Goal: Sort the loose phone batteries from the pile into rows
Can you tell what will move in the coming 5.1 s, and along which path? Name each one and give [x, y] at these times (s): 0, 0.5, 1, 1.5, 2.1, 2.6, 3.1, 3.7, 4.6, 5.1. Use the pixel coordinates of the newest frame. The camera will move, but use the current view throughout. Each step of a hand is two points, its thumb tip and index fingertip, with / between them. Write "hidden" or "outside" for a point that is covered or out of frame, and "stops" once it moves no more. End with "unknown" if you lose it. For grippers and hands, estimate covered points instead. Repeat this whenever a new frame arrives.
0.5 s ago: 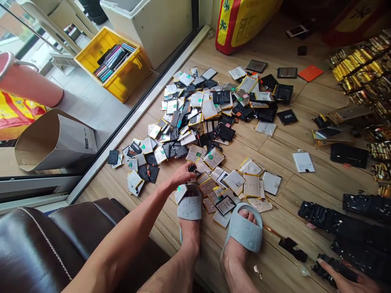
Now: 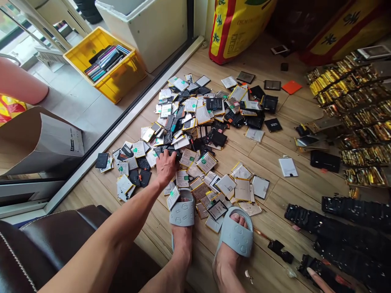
bunch of black batteries: [167, 152] [166, 151] [168, 164] [162, 166] [160, 174] [172, 174] [192, 193] [193, 191] [197, 187] [203, 191]
black battery with orange tab: hidden hidden hidden [170, 175] [168, 182] [190, 167] [202, 184] [206, 185] [227, 191] [216, 194]
left hand: [177, 164]/[176, 159] [164, 156]/[166, 152] [172, 168]/[170, 156] [167, 171]/[166, 165] [166, 180]/[163, 176] [189, 164]/[183, 164] [207, 192]/[205, 184] [208, 183]/[203, 186] [205, 185]/[204, 171] unknown

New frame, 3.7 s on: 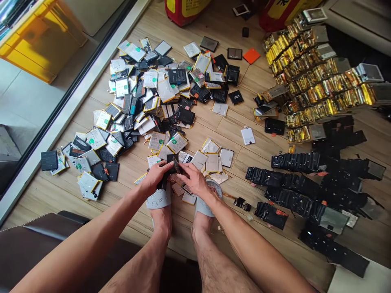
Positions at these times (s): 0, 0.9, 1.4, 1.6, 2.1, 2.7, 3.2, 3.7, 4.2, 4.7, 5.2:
bunch of black batteries: [164, 174] [164, 169] [173, 172] [174, 179] [174, 177] [153, 165] [160, 172] [156, 173] [168, 179] [167, 168] [167, 158]
black battery with orange tab: [176, 165] [195, 167] [184, 173] [180, 175] hidden hidden hidden hidden hidden hidden hidden
slim gray battery: hidden hidden hidden hidden hidden [175, 161] [175, 166] [166, 157] [184, 163] hidden hidden
left hand: [176, 164]/[174, 167] [171, 166]/[170, 152] unknown
right hand: [178, 174]/[176, 166] [198, 163]/[197, 163] [179, 164]/[179, 172] [186, 165]/[187, 166] [183, 176]/[184, 171] [172, 169]/[181, 152] [177, 170]/[175, 164] [189, 168]/[189, 165] [174, 170]/[179, 154] [164, 174]/[169, 161] [164, 175]/[165, 158]

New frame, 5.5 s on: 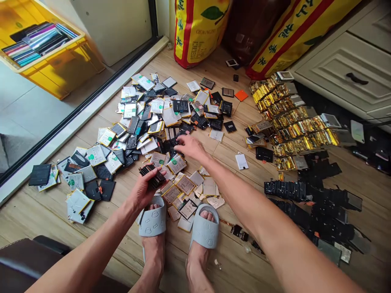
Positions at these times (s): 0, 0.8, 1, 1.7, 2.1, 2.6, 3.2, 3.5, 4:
bunch of black batteries: [152, 177] [169, 195] [169, 197] [167, 197] [168, 198] [167, 199] [163, 193] [165, 197] [168, 198]
square black battery: [185, 140] [185, 194] [184, 194] [184, 200] [191, 186] hidden hidden hidden hidden
slim black battery with orange tab: hidden [191, 174] [191, 174] [191, 174] [191, 174] [191, 174] [194, 171] [207, 172] [253, 143]
left hand: [160, 172]/[154, 165] [176, 187]/[175, 181] [176, 189]/[176, 183] [170, 188]/[171, 181] [167, 187]/[173, 182] [168, 189]/[174, 182] [170, 188]/[167, 178] [176, 193]/[172, 181] [176, 194]/[173, 182]
right hand: [173, 153]/[174, 147] [177, 205]/[181, 181] [174, 207]/[180, 184] [185, 188]/[181, 195] [196, 190]/[193, 185] [177, 209]/[174, 218] [196, 176]/[193, 171] [212, 176]/[211, 175] [255, 144]/[255, 145]

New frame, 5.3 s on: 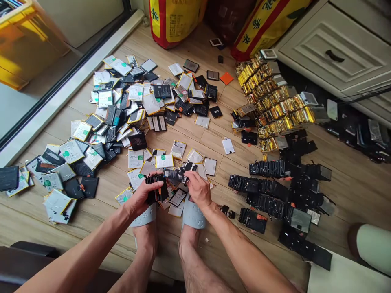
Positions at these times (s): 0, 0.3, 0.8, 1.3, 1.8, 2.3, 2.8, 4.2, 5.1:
bunch of black batteries: [157, 188] [159, 190] [162, 182] [161, 195] [163, 186] [171, 201] [173, 215] [169, 194] [162, 195]
black batteries joined by clear tape: [180, 173] [198, 151] [192, 165] [193, 172] [190, 179] [184, 181] [184, 187] [185, 197] [209, 195]
left hand: [163, 182]/[161, 173] [169, 185]/[165, 175] [174, 191]/[174, 176] [165, 204]/[168, 194] [168, 197]/[172, 186] [172, 210]/[182, 194] [169, 227]/[183, 210] [169, 201]/[184, 178] [157, 199]/[161, 190]
right hand: [190, 177]/[184, 173] [198, 160]/[199, 163] [193, 169]/[192, 169] [199, 172]/[200, 173] [206, 178]/[202, 180] [187, 177]/[190, 180] [191, 182]/[195, 176] [188, 202]/[182, 198] [218, 195]/[218, 192]

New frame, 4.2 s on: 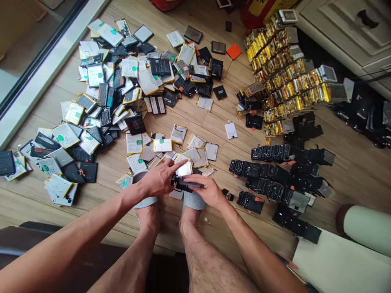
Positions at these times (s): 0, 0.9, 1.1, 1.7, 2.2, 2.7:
bunch of black batteries: [171, 177] [164, 179] [159, 174] [182, 198] [178, 195] [180, 200]
black batteries joined by clear tape: [186, 181] [211, 178] [207, 175] [199, 184] [200, 180] [191, 185]
left hand: [171, 185]/[185, 162] [159, 182]/[162, 174] [160, 179]/[167, 158] [184, 204]/[187, 197] [178, 206]/[190, 187] [178, 210]/[194, 184]
right hand: [190, 185]/[184, 182] [221, 178]/[220, 175] [217, 175]/[216, 172] [206, 185]/[206, 183] [209, 183]/[209, 173] [195, 190]/[189, 186]

